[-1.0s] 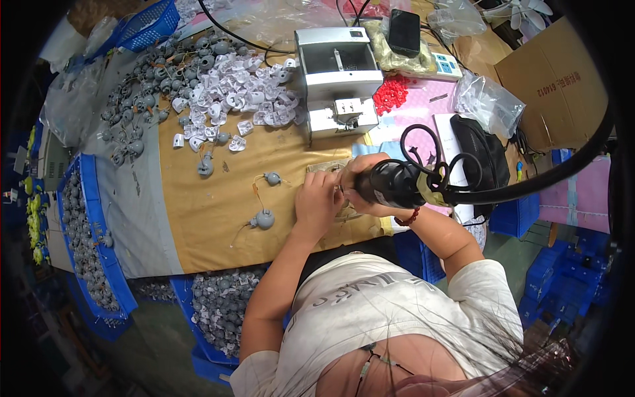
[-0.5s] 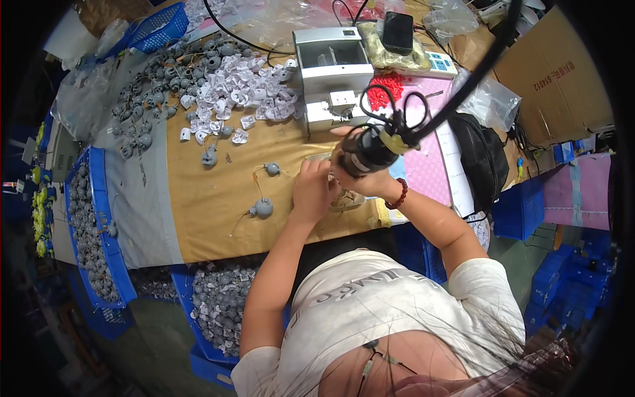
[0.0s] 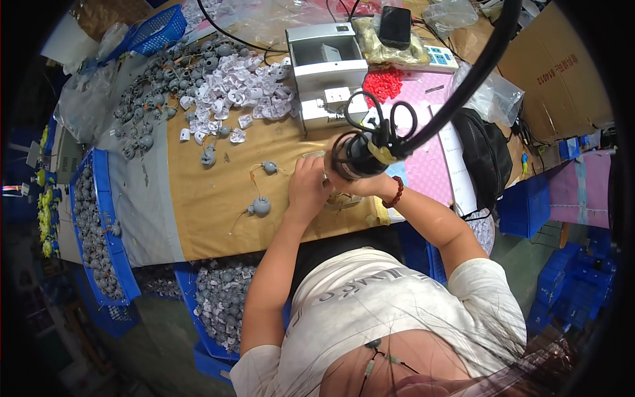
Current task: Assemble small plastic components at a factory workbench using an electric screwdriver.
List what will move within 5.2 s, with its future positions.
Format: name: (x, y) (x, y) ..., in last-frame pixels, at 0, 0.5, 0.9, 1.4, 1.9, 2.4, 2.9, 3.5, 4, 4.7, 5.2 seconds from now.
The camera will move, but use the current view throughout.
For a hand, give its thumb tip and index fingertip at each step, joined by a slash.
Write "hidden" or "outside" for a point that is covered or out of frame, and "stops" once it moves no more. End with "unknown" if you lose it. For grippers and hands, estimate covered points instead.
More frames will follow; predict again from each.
black electric screwdriver: (359, 156) (359, 163) (400, 87) (376, 96) stops
grey and white plastic assembly: hidden hidden (334, 169) (333, 172) (248, 248) hidden hidden hidden hidden hidden hidden
wired pair of grey plastic balls: (261, 205) (261, 205) (261, 205) (261, 205) (261, 205) (261, 205) (261, 205) (261, 205) (261, 205) (287, 206) (336, 222)
small white plastic shell: (237, 136) (237, 136) (237, 136) (237, 136) (237, 136) (237, 136) (237, 136) (320, 171) (330, 174) stops
left hand: (330, 179)/(326, 167) (334, 183)/(330, 164) (333, 178)/(329, 161) (332, 183)/(328, 169) (246, 251)/(227, 237) (236, 311)/(230, 308) (233, 159)/(229, 148) (327, 178)/(312, 167) (332, 186)/(328, 169) (299, 198)/(294, 182) (353, 227)/(357, 214)
right hand: (322, 179)/(321, 152) (326, 191)/(319, 164) (380, 91)/(388, 87) (329, 146)/(327, 145) (386, 107)/(375, 104) (405, 103)/(402, 91) (399, 102)/(396, 92) (402, 108)/(400, 106) (340, 180)/(341, 172) (344, 173)/(338, 150) (354, 197)/(343, 188)

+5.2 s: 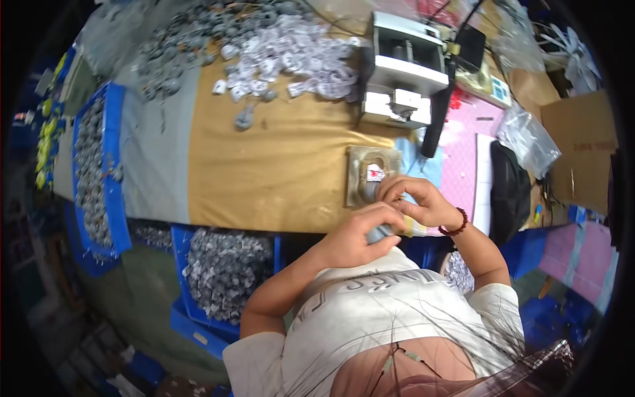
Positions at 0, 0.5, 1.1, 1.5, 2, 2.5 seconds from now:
wired pair of grey plastic balls: (378, 232) (363, 208) (394, 186) (413, 172) (388, 167) (379, 165)
left hand: (392, 241)/(400, 229) (368, 210)/(369, 199) (364, 199)/(370, 182) (363, 197)/(373, 176) (361, 196)/(372, 179) (367, 187)/(373, 169)
right hand: (395, 207)/(388, 196) (385, 183)/(377, 173) (389, 195)/(376, 179) (411, 181)/(403, 164) (389, 174)/(384, 155) (377, 172)/(386, 148)

